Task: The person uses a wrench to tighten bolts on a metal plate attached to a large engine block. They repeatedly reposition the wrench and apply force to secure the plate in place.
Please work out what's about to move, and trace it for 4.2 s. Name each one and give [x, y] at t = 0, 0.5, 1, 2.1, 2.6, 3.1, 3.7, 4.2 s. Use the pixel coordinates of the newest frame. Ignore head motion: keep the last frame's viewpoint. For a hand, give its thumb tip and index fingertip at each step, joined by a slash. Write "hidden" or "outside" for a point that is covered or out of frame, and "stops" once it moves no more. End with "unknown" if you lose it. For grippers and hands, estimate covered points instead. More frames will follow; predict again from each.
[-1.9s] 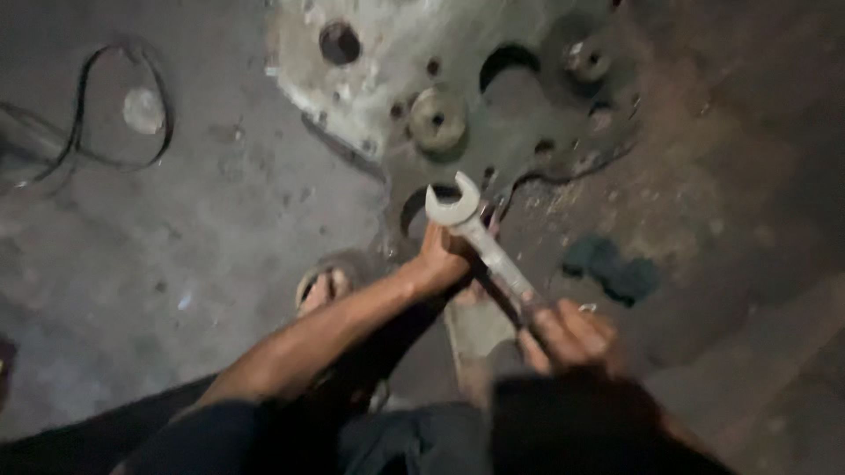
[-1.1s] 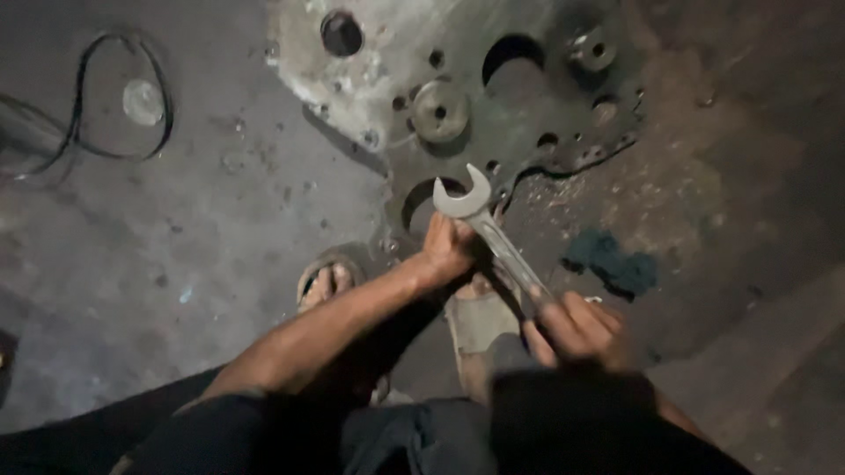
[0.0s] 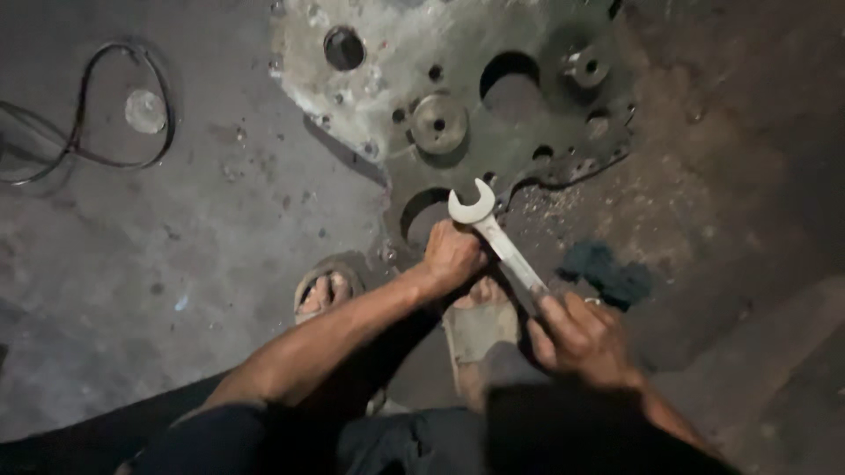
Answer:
silver open-end wrench: [514, 261] [520, 259] [603, 235] [520, 269] [525, 254] [505, 268] [508, 257] [545, 227]
flat dark metal blade: hidden [474, 227] [480, 212] [499, 213] [491, 220] [484, 227] [480, 235] [476, 243]
left hand: [491, 247]/[487, 236] [497, 246]/[490, 233] [490, 225]/[480, 218] [490, 242]/[493, 213] [483, 252]/[487, 232] [486, 245]/[484, 231] [491, 245]/[485, 232] [481, 248]/[484, 238]
right hand: [540, 321]/[546, 295] [551, 314]/[556, 283] [624, 306]/[632, 280] [554, 329]/[556, 302] [553, 324]/[549, 317] [546, 324]/[548, 291] [559, 317]/[561, 289] [586, 304]/[596, 273]

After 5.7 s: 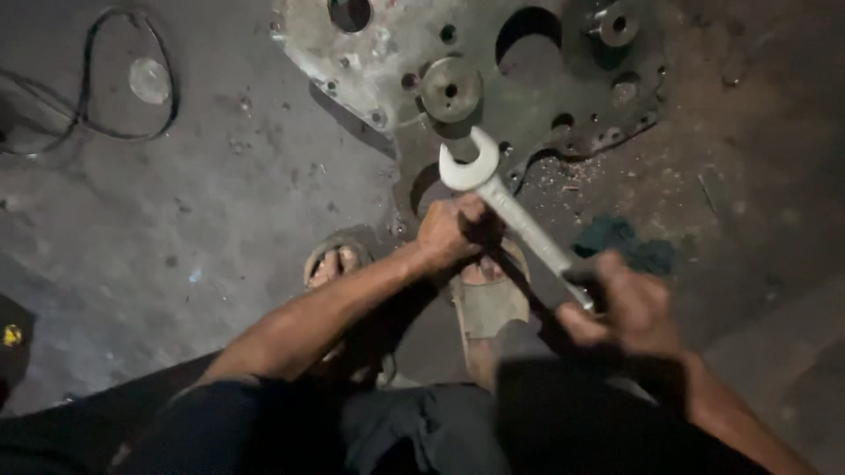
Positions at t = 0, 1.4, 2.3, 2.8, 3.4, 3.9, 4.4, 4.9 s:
silver open-end wrench: [531, 234] [495, 300] [511, 262] [508, 270] [515, 265] [516, 258] [515, 258] [514, 248]
left hand: [480, 247]/[479, 225] [486, 228]/[481, 219] [479, 252]/[488, 229] [481, 244]/[478, 223] [474, 250]/[482, 222] [477, 250]/[483, 213] [479, 245]/[484, 218] [480, 243]/[485, 218]
right hand: [552, 318]/[562, 277] [537, 331]/[513, 311] [539, 326]/[532, 289] [549, 331]/[535, 296] [544, 328]/[536, 283] [544, 323]/[541, 295] [547, 317]/[540, 287] [552, 309]/[541, 282]

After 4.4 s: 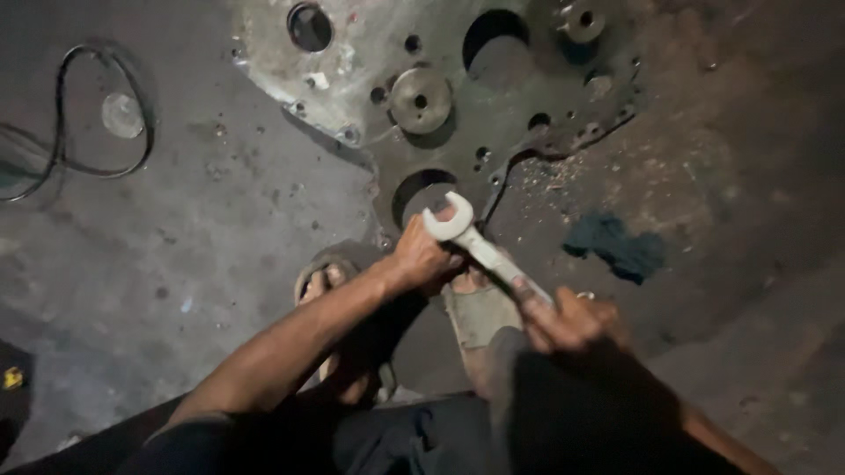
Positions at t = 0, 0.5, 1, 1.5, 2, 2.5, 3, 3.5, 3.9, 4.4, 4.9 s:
silver open-end wrench: [499, 264] [497, 254] [504, 268] [539, 238] [504, 245] [636, 207] [599, 216] [586, 219] [528, 247] [554, 235] [561, 227]
flat dark metal blade: hidden hidden hidden [479, 224] [474, 220] [469, 216] [471, 189] [478, 199] [477, 211] [490, 216] [497, 209]
left hand: [467, 251]/[470, 224] [467, 250]/[470, 224] [469, 254]/[470, 241] [475, 253]/[465, 238] [477, 241]/[465, 227] [474, 237]/[462, 229] [471, 216]/[452, 208] [480, 220]/[475, 204] [475, 226]/[477, 210] [480, 234]/[483, 217] [480, 234]/[484, 221]
right hand: [534, 322]/[525, 292] [538, 314]/[525, 287] [531, 311]/[525, 287] [557, 311]/[555, 283] [568, 308]/[567, 278] [639, 292]/[662, 240] [603, 306]/[615, 242] [595, 307]/[613, 251] [546, 300]/[551, 256] [540, 308]/[535, 264] [556, 303]/[567, 271]

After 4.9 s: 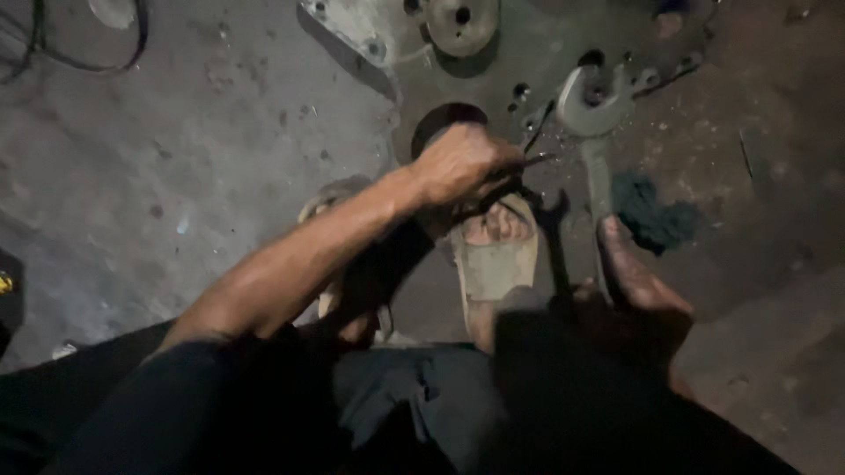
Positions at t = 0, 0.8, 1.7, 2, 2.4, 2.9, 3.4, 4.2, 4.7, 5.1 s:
silver open-end wrench: [601, 191] [613, 181] [629, 213] [608, 204] [542, 212] [675, 162] [661, 180] [661, 122] [573, 135] [606, 128]
flat dark metal blade: [524, 164] [516, 173] [511, 164] [497, 180] [499, 173] [538, 76] [539, 73] [547, 84] [512, 96] [541, 92]
left hand: [501, 189]/[507, 175] [496, 193]/[517, 177] [497, 189]/[493, 178] [491, 182]/[508, 163] [497, 185]/[501, 169] [527, 122]/[529, 82] [545, 97]/[544, 77] [536, 117]/[536, 89] [518, 131]/[514, 106] [523, 121]/[516, 104]
right hand: [582, 273]/[597, 240] [577, 294]/[602, 260] [590, 284]/[606, 271] [583, 283]/[612, 262] [560, 284]/[573, 249] [661, 258]/[693, 224] [647, 267]/[677, 235] [649, 199]/[685, 146] [586, 211]/[596, 161] [606, 220]/[626, 163]

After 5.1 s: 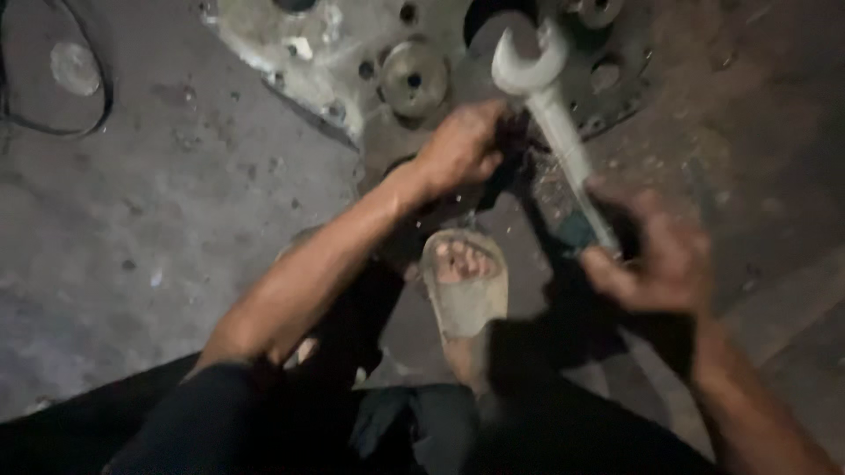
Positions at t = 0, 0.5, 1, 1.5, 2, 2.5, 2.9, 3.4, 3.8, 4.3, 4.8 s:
silver open-end wrench: [573, 158] [601, 155] [575, 177] [580, 172] [557, 184] [536, 201] [511, 224] [513, 213] [518, 205] [532, 189] [591, 177]
flat dark metal blade: [511, 128] [511, 131] [509, 136] [510, 130] [495, 155] [490, 152] [485, 150] [490, 137] [491, 140] [492, 144] [493, 148]
left hand: [497, 155]/[490, 140] [494, 163]/[504, 133] [499, 158]/[507, 127] [497, 164]/[499, 138] [498, 169]/[503, 142] [472, 186]/[479, 164] [476, 185]/[491, 157] [482, 172]/[472, 156] [473, 178]/[482, 146] [475, 189]/[482, 171] [481, 180]/[481, 157]
right hand: [583, 244]/[595, 189] [586, 251]/[608, 204] [586, 255]/[606, 218] [560, 261]/[586, 220] [572, 261]/[579, 232] [561, 279]/[572, 276] [535, 296]/[544, 261] [530, 298]/[539, 258] [536, 292]/[550, 255] [551, 277]/[564, 241] [594, 276]/[609, 231]

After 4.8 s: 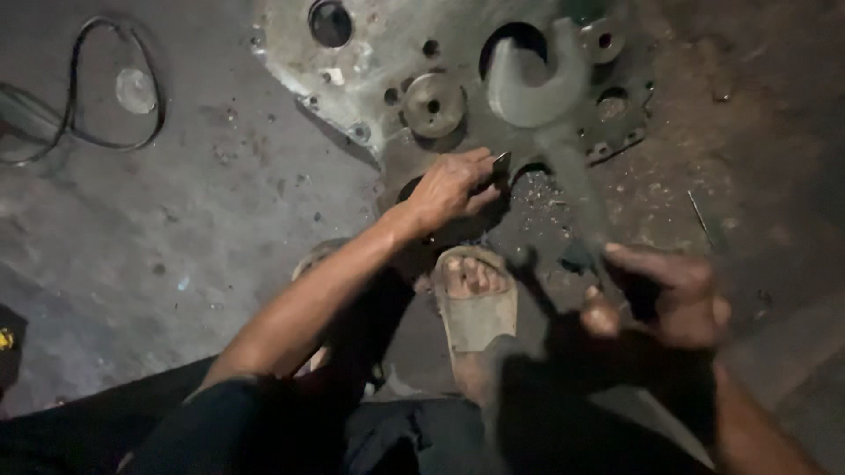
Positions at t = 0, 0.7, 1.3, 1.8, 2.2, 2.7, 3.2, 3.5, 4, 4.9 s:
silver open-end wrench: [581, 198] [586, 178] [555, 197] [626, 227] [648, 224] [659, 183] [622, 162] [617, 151] [648, 153] [631, 164]
flat dark metal blade: [499, 166] [497, 151] [506, 167] [509, 123] [570, 120] [577, 124] [565, 117] [559, 125] [557, 116] [549, 127]
left hand: [488, 197]/[487, 175] [492, 187]/[489, 170] [493, 190]/[493, 171] [515, 154]/[508, 140] [550, 143]/[556, 108] [518, 147]/[561, 110] [530, 145]/[539, 113] [523, 148]/[547, 110] [536, 144]/[540, 121] [540, 154]/[541, 136]
right hand: [585, 293]/[598, 250] [589, 274]/[590, 228] [574, 263]/[578, 218] [623, 306]/[641, 258] [646, 299]/[661, 245] [630, 256]/[656, 220] [643, 238]/[661, 202] [632, 236]/[647, 195] [668, 248]/[678, 215] [640, 249]/[665, 213]

